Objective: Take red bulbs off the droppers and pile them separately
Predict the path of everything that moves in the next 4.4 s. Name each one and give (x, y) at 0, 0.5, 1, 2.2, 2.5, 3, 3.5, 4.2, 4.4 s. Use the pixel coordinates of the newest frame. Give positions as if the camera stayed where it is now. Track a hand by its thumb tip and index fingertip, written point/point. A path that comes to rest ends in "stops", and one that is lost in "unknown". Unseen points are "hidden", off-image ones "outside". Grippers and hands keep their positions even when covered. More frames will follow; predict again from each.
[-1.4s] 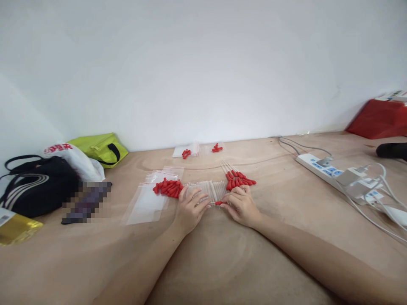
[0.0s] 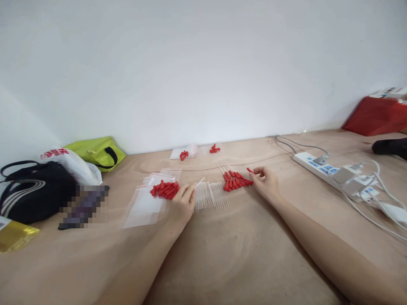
clear glass dropper tube: (199, 183) (212, 195) (210, 195) hidden hidden hidden hidden hidden hidden
red rubber bulb: hidden hidden (245, 175) (211, 204) (214, 208) (229, 198) hidden hidden hidden
clear glass dropper tube: hidden hidden hidden (202, 205) (205, 209) (194, 202) (183, 189) (185, 192) (186, 192)
left hand: (193, 191)/(197, 184) (215, 200)/(212, 194) (196, 203)/(197, 198) (203, 205)/(206, 204) (205, 207)/(208, 209) (194, 203)/(197, 201) (182, 193)/(186, 185) (187, 196)/(185, 192) (186, 196)/(185, 191)
right hand: (251, 173)/(252, 173) (249, 175)/(250, 179) (243, 174)/(245, 175) (216, 206)/(216, 202) (215, 209)/(214, 208) (230, 197)/(227, 196) (244, 177)/(246, 177) (235, 173)/(242, 178) (237, 174)/(242, 178)

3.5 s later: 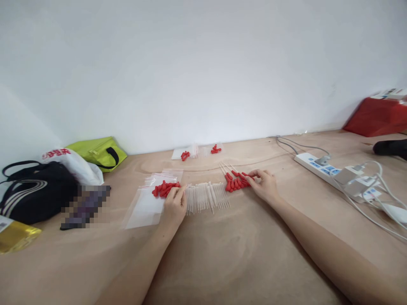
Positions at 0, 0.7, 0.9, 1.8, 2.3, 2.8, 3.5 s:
red rubber bulb: hidden (246, 172) (247, 171) (220, 205) (218, 208) hidden hidden
clear glass dropper tube: hidden hidden hidden (209, 206) (209, 210) (192, 192) (208, 191)
glass dropper with red bulb: hidden hidden hidden (251, 173) (251, 173) (246, 172) (241, 171)
left hand: (184, 193)/(188, 185) (189, 196)/(187, 192) (188, 196)/(187, 191) (209, 205)/(211, 202) (209, 208)/(211, 211) (193, 199)/(198, 191) (209, 201)/(212, 194)
right hand: (246, 177)/(248, 178) (237, 173)/(243, 178) (238, 174)/(243, 178) (221, 205)/(219, 203) (222, 207)/(220, 208) (240, 181)/(237, 178) (237, 172)/(239, 174)

